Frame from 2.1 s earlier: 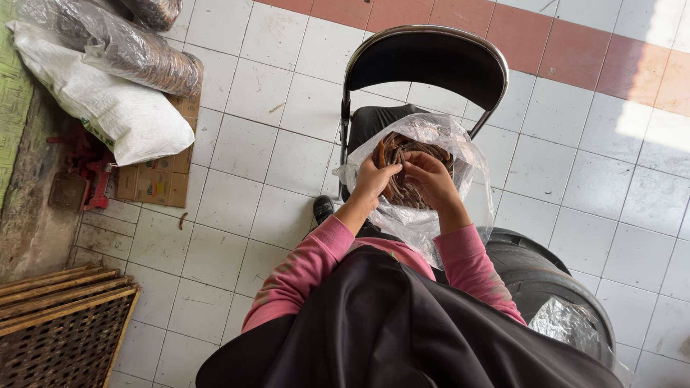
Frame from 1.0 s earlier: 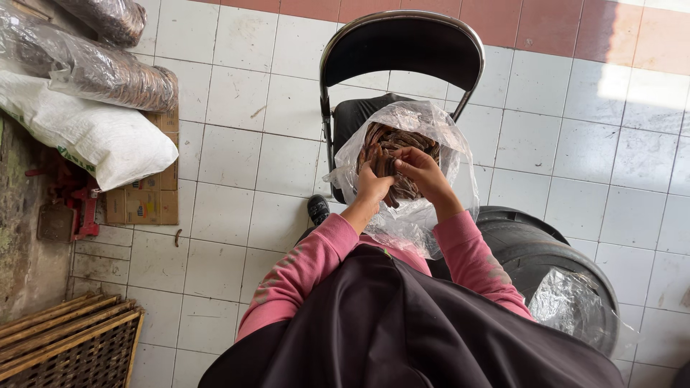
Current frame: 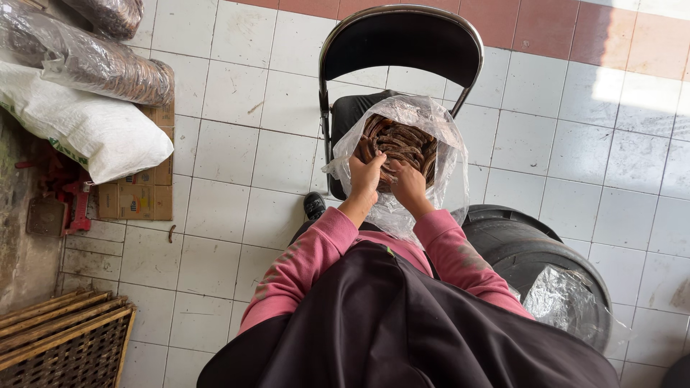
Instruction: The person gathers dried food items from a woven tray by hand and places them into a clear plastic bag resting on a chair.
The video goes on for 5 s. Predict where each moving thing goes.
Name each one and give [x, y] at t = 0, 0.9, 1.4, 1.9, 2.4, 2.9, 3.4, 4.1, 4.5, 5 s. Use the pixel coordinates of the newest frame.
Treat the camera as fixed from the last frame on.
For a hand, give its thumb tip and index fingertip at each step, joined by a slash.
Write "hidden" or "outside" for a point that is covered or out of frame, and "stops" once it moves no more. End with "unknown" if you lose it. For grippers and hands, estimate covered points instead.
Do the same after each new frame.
left hand: [383, 154]/[375, 150] [379, 149]/[366, 145] [373, 150]/[360, 145] [373, 151]/[360, 145] [376, 152]/[369, 146] [369, 151]/[360, 146] [375, 153]/[361, 141] [363, 148]/[359, 146] stops
right hand: [389, 181]/[392, 166] [411, 141]/[412, 144] [421, 136]/[398, 147] [383, 169]/[383, 162] [387, 162]/[392, 158] [396, 146]/[390, 145] [386, 158]/[388, 152] [400, 146]/[396, 141] [403, 169]/[397, 160] [385, 141]/[385, 134]

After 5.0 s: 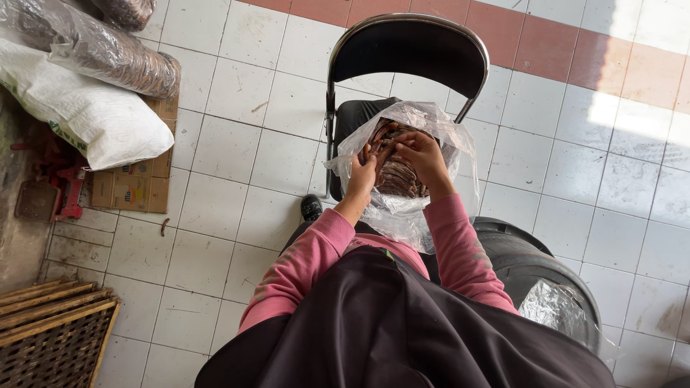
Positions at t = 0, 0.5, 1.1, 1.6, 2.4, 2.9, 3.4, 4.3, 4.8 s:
bunch of dried banana slices: [372, 153] [364, 152] [366, 146] [367, 150] [368, 148] [373, 143] [379, 146] [372, 144] [386, 141]
right hand: [398, 146]/[398, 140] [413, 154]/[420, 149] [391, 160]/[386, 152] [409, 151]/[407, 138] [397, 155]/[398, 151] [404, 164]/[396, 155] [395, 141]/[394, 136] [410, 153]/[409, 140] [404, 134]/[400, 129]

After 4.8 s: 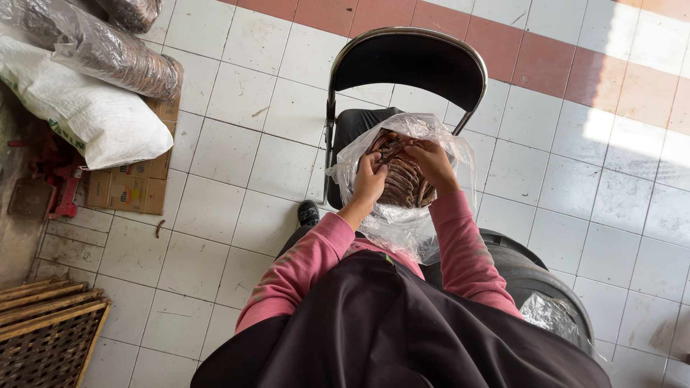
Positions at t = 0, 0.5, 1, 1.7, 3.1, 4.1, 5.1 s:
left hand: [385, 166]/[379, 156] [379, 167]/[374, 154] [395, 168]/[391, 154] [446, 327]/[462, 323] outside outside outside
right hand: [407, 145]/[403, 140] [413, 159]/[401, 149] [411, 172]/[410, 155] outside outside outside outside

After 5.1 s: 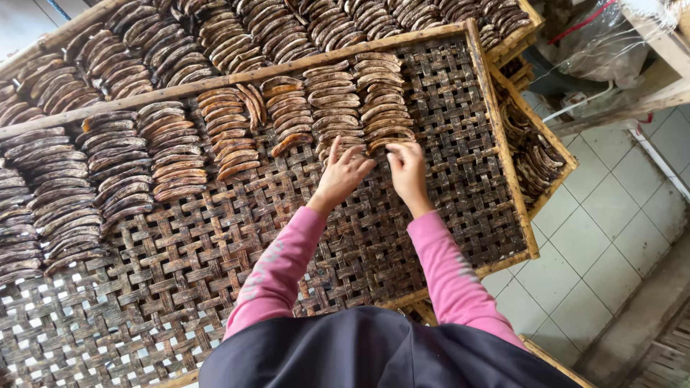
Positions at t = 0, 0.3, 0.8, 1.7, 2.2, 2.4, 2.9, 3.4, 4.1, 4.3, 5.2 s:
bunch of dried banana slices: hidden [302, 156] [320, 160] [337, 147] [394, 218] [407, 211] [369, 171] hidden hidden hidden hidden
bunch of dried banana slices: [391, 143] [384, 140] [430, 159] [464, 187] [449, 206] [449, 203] [472, 188] [453, 193] [409, 135] hidden hidden
left hand: [357, 169]/[371, 159] [292, 152]/[279, 138] [307, 153]/[313, 143] [332, 152]/[331, 137] [408, 198]/[405, 194] [422, 226]/[426, 194] [384, 176]/[369, 153] [370, 138]/[379, 125] [372, 137]/[373, 115] [370, 139]/[377, 114] [364, 131]/[375, 106]
right hand: [390, 154]/[388, 146] [368, 156]/[364, 148] [449, 147]/[445, 146] [484, 166]/[477, 166] [475, 181]/[463, 183] [480, 179]/[467, 180] [514, 172]/[498, 168] [452, 178]/[456, 167] [397, 133]/[404, 124] [391, 124]/[391, 117] [394, 122]/[396, 111]

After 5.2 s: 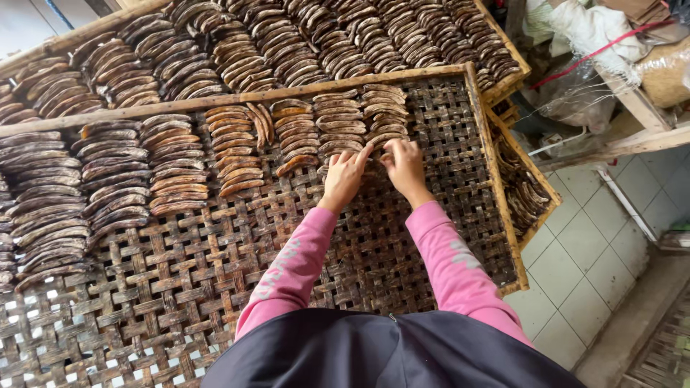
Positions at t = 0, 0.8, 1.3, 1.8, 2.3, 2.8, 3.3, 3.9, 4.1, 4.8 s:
bunch of dried banana slices: hidden [306, 197] [288, 247] [269, 298] [249, 350] outside outside outside outside outside
bunch of dried banana slices: hidden [396, 150] [439, 210] [375, 163] [364, 249] outside outside outside outside hidden
left hand: [357, 167]/[368, 144] [304, 180]/[284, 158] [348, 156]/[361, 134] [343, 177]/[351, 155] [222, 347]/[222, 318] outside outside outside outside outside
right hand: [387, 158]/[388, 148] [392, 160]/[394, 159] [446, 188]/[442, 194] [371, 165]/[371, 148] [360, 236]/[359, 231] outside outside outside outside outside

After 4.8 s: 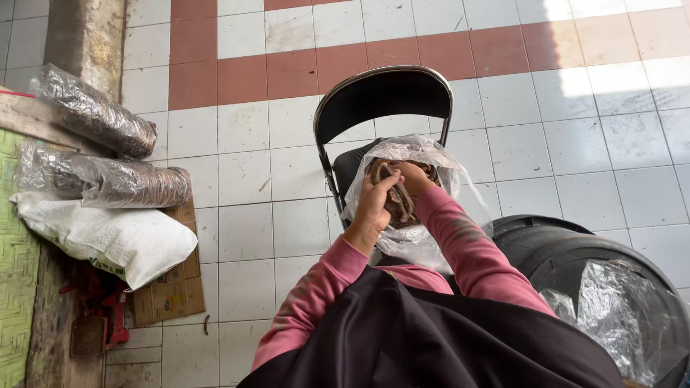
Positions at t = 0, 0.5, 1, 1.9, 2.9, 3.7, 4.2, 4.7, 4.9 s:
bunch of dried banana slices: [394, 192] [397, 189] [376, 190] hidden hidden hidden hidden hidden hidden
left hand: [398, 173]/[390, 167] [396, 173]/[388, 165] [378, 179]/[374, 179] [375, 181]/[357, 179] [383, 175]/[370, 170] [365, 177]/[358, 167] [389, 173]/[381, 164] [371, 162]/[367, 160] [376, 168]/[369, 161]
right hand: [394, 186]/[392, 178] [397, 179]/[394, 170] [401, 175]/[396, 163] [405, 177]/[405, 169] [402, 182]/[399, 173] [401, 175]/[399, 171] [402, 176]/[399, 180] [405, 174]/[403, 179] [409, 168]/[409, 170]

